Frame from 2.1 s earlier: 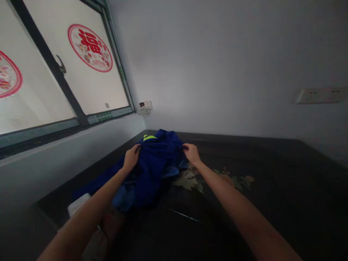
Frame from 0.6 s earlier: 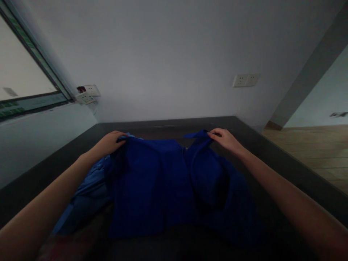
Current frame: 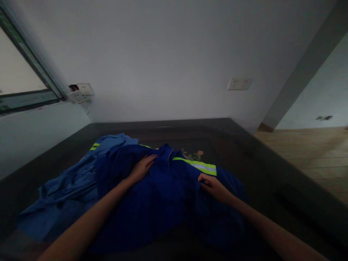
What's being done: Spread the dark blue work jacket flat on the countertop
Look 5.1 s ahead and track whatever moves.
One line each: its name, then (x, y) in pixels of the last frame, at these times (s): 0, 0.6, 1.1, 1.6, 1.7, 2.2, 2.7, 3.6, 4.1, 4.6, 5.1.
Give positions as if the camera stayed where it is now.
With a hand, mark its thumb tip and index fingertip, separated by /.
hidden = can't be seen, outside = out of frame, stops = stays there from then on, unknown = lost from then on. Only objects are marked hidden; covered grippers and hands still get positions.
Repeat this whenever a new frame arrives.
dark blue work jacket: (166, 194) (163, 181) (168, 199) (166, 203) (168, 201) (168, 202) (173, 190) (174, 201) (175, 202) (173, 201) (172, 202)
left hand: (154, 160)/(158, 155) (92, 134)/(102, 137) (102, 148)/(100, 146) (145, 181)/(145, 175) (136, 179)/(137, 168) (142, 186)/(147, 174) (125, 167)/(133, 159) (134, 173)/(137, 168) (145, 171)/(145, 175) (124, 162)/(131, 150) (139, 171)/(140, 161)
right hand: (196, 183)/(198, 185) (259, 148)/(256, 148) (258, 153)/(259, 152) (179, 176)/(179, 167) (179, 180)/(179, 169) (183, 179)/(183, 171) (233, 128)/(232, 124) (211, 155)/(208, 152) (204, 160)/(206, 154) (215, 153)/(212, 148) (203, 161)/(200, 151)

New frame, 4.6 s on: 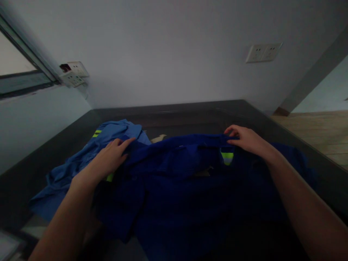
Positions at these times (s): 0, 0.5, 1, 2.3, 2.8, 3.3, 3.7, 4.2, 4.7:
dark blue work jacket: (182, 192) (181, 193) (184, 189) hidden hidden (199, 118) (198, 121) (194, 128) (195, 125)
left hand: (126, 151)/(133, 138) (143, 160)/(144, 150) (129, 134)/(129, 133) unknown
right hand: (229, 140)/(225, 135) (214, 149)/(210, 138) (229, 129)/(226, 124) unknown

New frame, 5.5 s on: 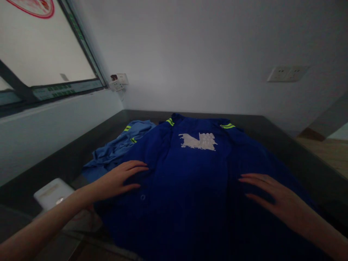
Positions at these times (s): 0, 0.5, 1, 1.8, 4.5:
dark blue work jacket: (193, 183) (197, 185) (194, 183) (205, 187) (193, 167)
left hand: (139, 184)/(148, 170) (135, 198)/(143, 178) (127, 166)/(133, 167) (182, 254)/(202, 226) (128, 119)/(128, 118)
right hand: (247, 196)/(238, 180) (260, 207)/(250, 196) (264, 202)/(254, 198) (272, 201)/(261, 199) (191, 152)/(188, 148)

